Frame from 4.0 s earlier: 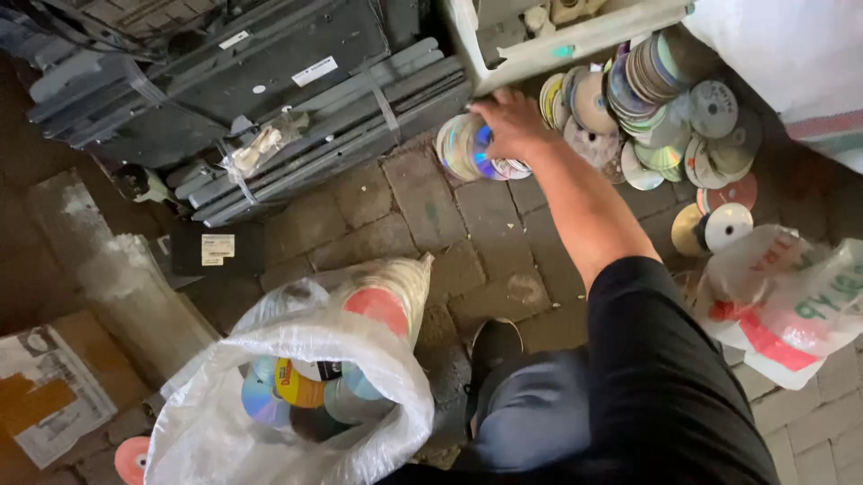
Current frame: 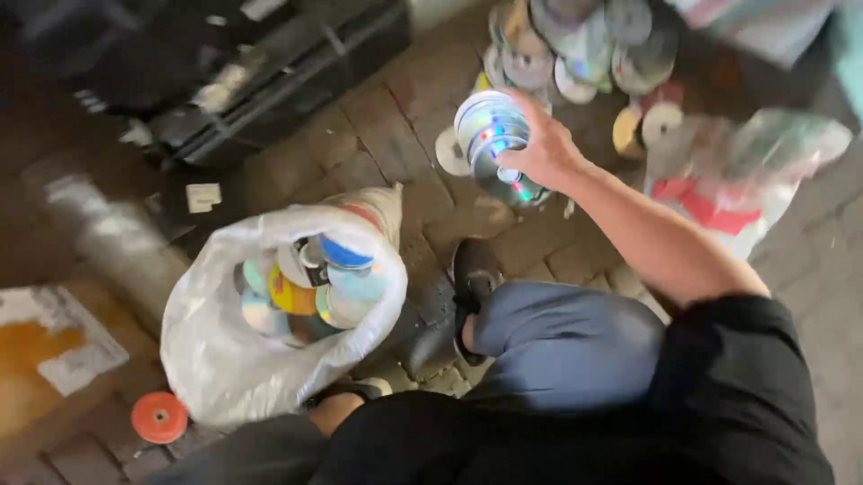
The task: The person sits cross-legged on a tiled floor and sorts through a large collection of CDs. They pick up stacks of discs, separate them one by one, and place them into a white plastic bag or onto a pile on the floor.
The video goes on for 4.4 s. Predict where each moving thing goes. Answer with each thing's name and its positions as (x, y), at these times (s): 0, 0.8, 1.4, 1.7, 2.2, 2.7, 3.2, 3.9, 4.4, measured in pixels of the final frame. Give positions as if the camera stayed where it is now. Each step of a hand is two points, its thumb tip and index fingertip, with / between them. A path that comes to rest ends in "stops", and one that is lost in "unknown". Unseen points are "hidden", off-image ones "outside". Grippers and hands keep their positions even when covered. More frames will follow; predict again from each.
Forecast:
stack of CDs: (494, 137) (268, 438) (212, 349) (188, 341) (155, 342) (64, 396) (92, 381) (153, 364) (76, 395)
white CD-R with orange logo: hidden hidden (242, 420) (196, 420) outside (221, 404) (255, 362) stops
black ASUS disc: hidden hidden hidden (268, 336) (235, 326) (164, 352) (184, 348) (252, 327) (307, 289)
right hand: (499, 161)/(501, 91) (250, 472)/(199, 383) (288, 334)/(298, 301) (284, 308)/(291, 293) (262, 348)/(248, 343) (311, 311)/(280, 297) (321, 297)/(301, 296) (292, 315)/(292, 300) (319, 265)/(314, 247)

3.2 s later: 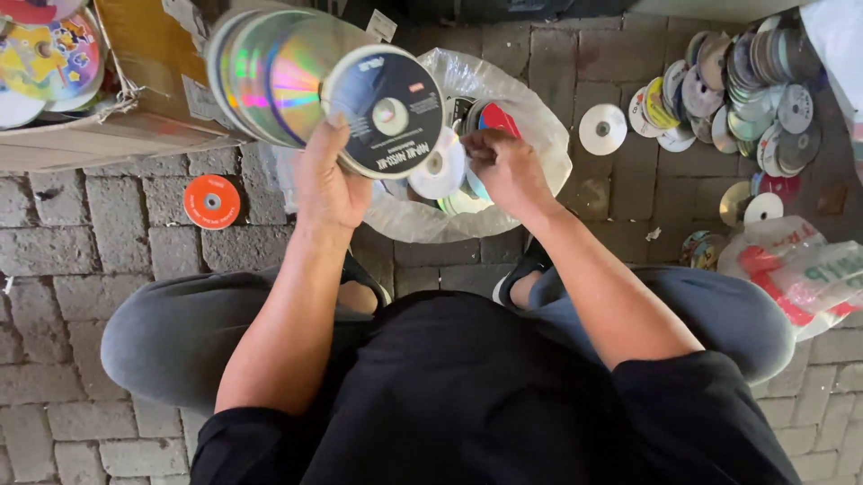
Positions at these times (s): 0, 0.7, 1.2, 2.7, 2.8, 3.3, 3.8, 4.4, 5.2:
stack of CDs: (317, 89) (371, 107) (301, 91) (337, 95) (320, 84) (337, 92) (392, 113) (360, 94) (367, 96)
black ASUS disc: (387, 115) (451, 131) (488, 135) hidden hidden (452, 141) hidden hidden hidden
white disc with grey print: hidden hidden (377, 105) (464, 118) (487, 96) (483, 188) stops
light blue and orange disc: hidden hidden hidden hidden hidden (367, 112) (429, 144) (497, 99) (460, 173)
purple disc: hidden hidden hidden hidden hidden hidden hidden (409, 119) (431, 126)
left hand: (348, 116)/(329, 85) (405, 134)/(381, 106) (341, 111)/(319, 83) (385, 125)/(366, 100) (360, 120)/(349, 97) (368, 124)/(347, 105) (404, 144)/(391, 112) (379, 147)/(358, 100) (395, 143)/(368, 107)
right hand: (475, 156)/(461, 145) (481, 143)/(488, 131) (518, 117)/(519, 101) (496, 128)/(504, 119) (522, 114)/(527, 104) (493, 128)/(489, 116) (462, 153)/(475, 130) (536, 110)/(546, 104) (475, 146)/(484, 119)

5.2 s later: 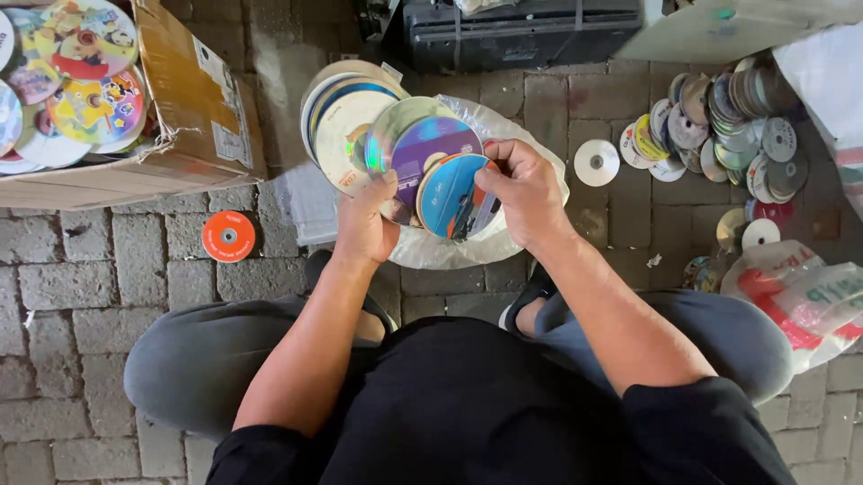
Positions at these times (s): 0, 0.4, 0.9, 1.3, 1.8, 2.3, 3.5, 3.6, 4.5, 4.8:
stack of CDs: (378, 135) (320, 116) (326, 121) (367, 130) (372, 128) (375, 130) (296, 117) (302, 118) (422, 153) (419, 157)
light blue and orange disc: (461, 197) (501, 167) (442, 195) (426, 203) (426, 203) (426, 203) (426, 203) (426, 203) hidden hidden
purple disc: (434, 158) (481, 123) (436, 166) (436, 166) (436, 166) (436, 166) (436, 166) (436, 166) hidden hidden
shiny greenish silver discs: hidden (362, 129) (365, 130) (409, 147) (455, 147) (454, 157) (479, 176) hidden hidden hidden
My Country picture disc: hidden hidden hidden hidden hidden hidden (367, 151) (372, 152) (450, 212) (474, 209)
cream CD-R with orange logo: (355, 141) (287, 122) (289, 124) (339, 126) (359, 136) (371, 140) (300, 123) (306, 124) (423, 160) (428, 177)
left hand: (402, 174)/(378, 144) (339, 152)/(323, 130) (333, 154)/(313, 129) (390, 162)/(368, 137) (399, 165)/(379, 140) (405, 162)/(386, 139) (332, 140)/(303, 124) (337, 140)/(307, 123) (433, 174)/(416, 148) (418, 170)/(400, 146)
right hand: (474, 176)/(482, 152) (520, 144)/(523, 128) (480, 168)/(472, 151) (463, 170)/(461, 146) (490, 161)/(499, 150) (483, 168)/(494, 151) (507, 170)/(496, 148) (508, 171)/(492, 159) (470, 194)/(479, 170) (491, 175)/(487, 162)

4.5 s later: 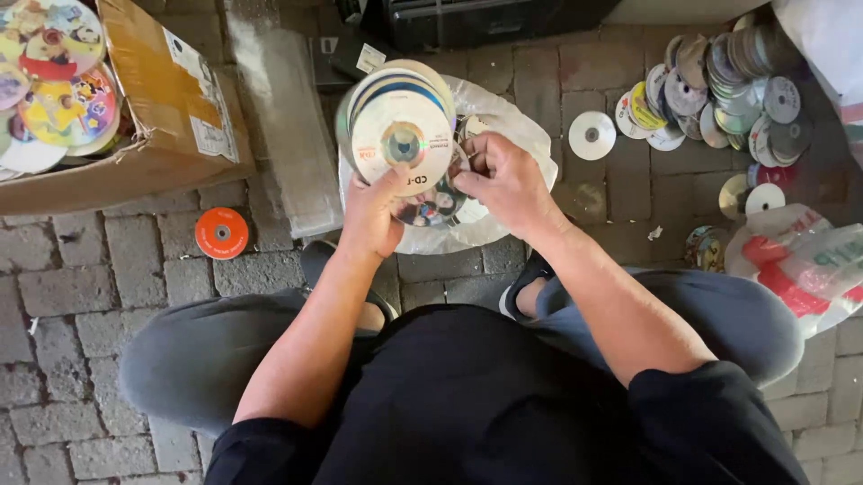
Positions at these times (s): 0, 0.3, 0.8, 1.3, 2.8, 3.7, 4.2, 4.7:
stack of CDs: (401, 135) (398, 140) (425, 169) (400, 150) (402, 152) (402, 153) (400, 154) (330, 125)
My Country picture disc: (434, 195) (458, 191) (460, 159) (463, 124) (452, 153) (499, 117) (486, 157) (506, 132)
white disc with fine text: hidden hidden hidden hidden hidden (440, 150) (436, 149) (380, 124)
cream CD-R with orange logo: (402, 143) (408, 160) (443, 195) (420, 172) (430, 197) (427, 196) (424, 196) (352, 158)
teal blue disc: hidden hidden (421, 158) (389, 145) (391, 151) (387, 148) (386, 149) (310, 115)
left hand: (413, 156)/(394, 130) (397, 153)/(378, 130) (419, 174)/(413, 158) (387, 161)/(384, 141) (418, 163)/(391, 130) (409, 166)/(385, 138) (412, 162)/(381, 130) (330, 138)/(303, 110)
right hand: (454, 175)/(461, 150) (474, 154)/(469, 141) (491, 126)/(477, 103) (485, 141)/(490, 130) (486, 140)/(484, 103) (544, 107)/(543, 92) (487, 148)/(489, 119) (520, 116)/(523, 109)

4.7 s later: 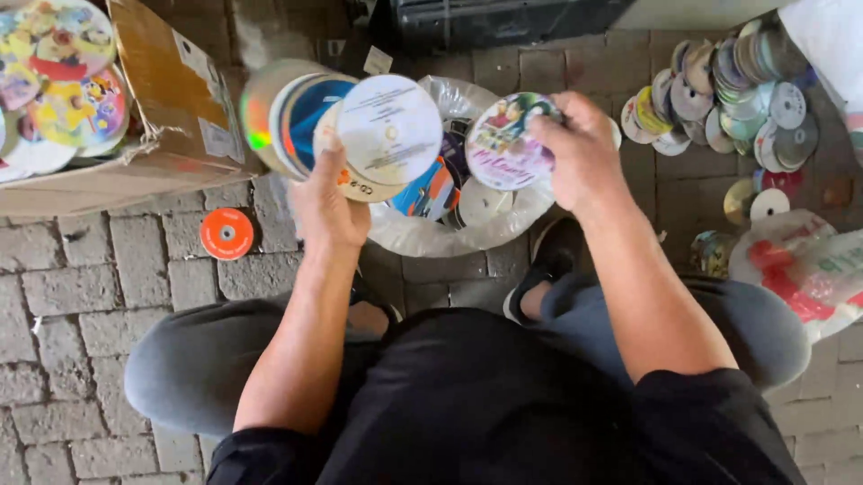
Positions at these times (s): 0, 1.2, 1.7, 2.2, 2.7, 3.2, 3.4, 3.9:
stack of CDs: (340, 132) (327, 138) (390, 129) (415, 144) (403, 157) (375, 152) (376, 149) (335, 140)
cream CD-R with orange logo: (361, 164) (363, 152) (452, 164) (471, 174) (470, 202) (469, 193) (469, 192) (530, 153)
teal blue disc: (321, 121) (318, 123) (402, 134) (424, 150) (440, 167) (430, 178) (434, 178) (501, 122)
white Canon disc: hidden hidden hidden hidden (406, 157) (381, 155) (383, 152) (351, 147)
left hand: (341, 145)/(314, 117) (322, 138)/(312, 119) (394, 157)/(384, 139) (415, 170)/(406, 159) (419, 183)/(401, 159) (392, 178)/(372, 161) (389, 176)/(373, 156) (378, 158)/(346, 147)
right hand: (529, 124)/(533, 117) (456, 143)/(455, 117) (477, 167)/(485, 142) (492, 174)/(507, 165) (475, 193)/(491, 175) (476, 180)/(491, 166) (479, 178)/(491, 165) (536, 148)/(553, 137)

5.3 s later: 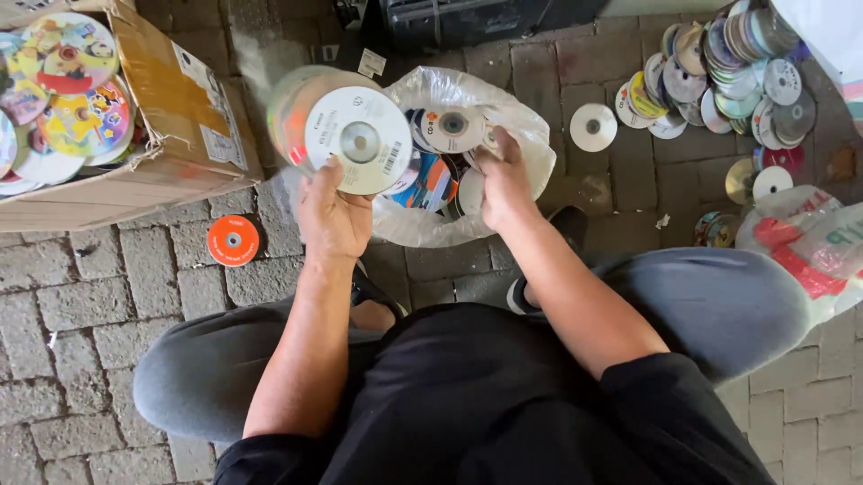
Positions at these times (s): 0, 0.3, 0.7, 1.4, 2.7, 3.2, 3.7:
stack of CDs: (337, 132) (389, 142) (395, 139) (381, 138) (366, 137) (370, 140) (392, 145)
white Canon disc: (359, 141) (413, 152) (436, 157) (440, 170) hidden hidden hidden
Angry Birds disc: hidden hidden hidden hidden (420, 136) (394, 148) (427, 166)
left hand: (330, 165)/(324, 135) (396, 165)/(380, 144) (370, 159)/(371, 161) (380, 153)/(367, 153) (352, 151)/(375, 142) (382, 157)/(360, 140) (425, 176)/(403, 152)
right hand: (476, 153)/(496, 131) (446, 162)/(448, 142) (459, 161)/(465, 143) (459, 163)/(457, 143) (468, 149)/(463, 159) (459, 158)/(438, 155) (454, 163)/(470, 131)

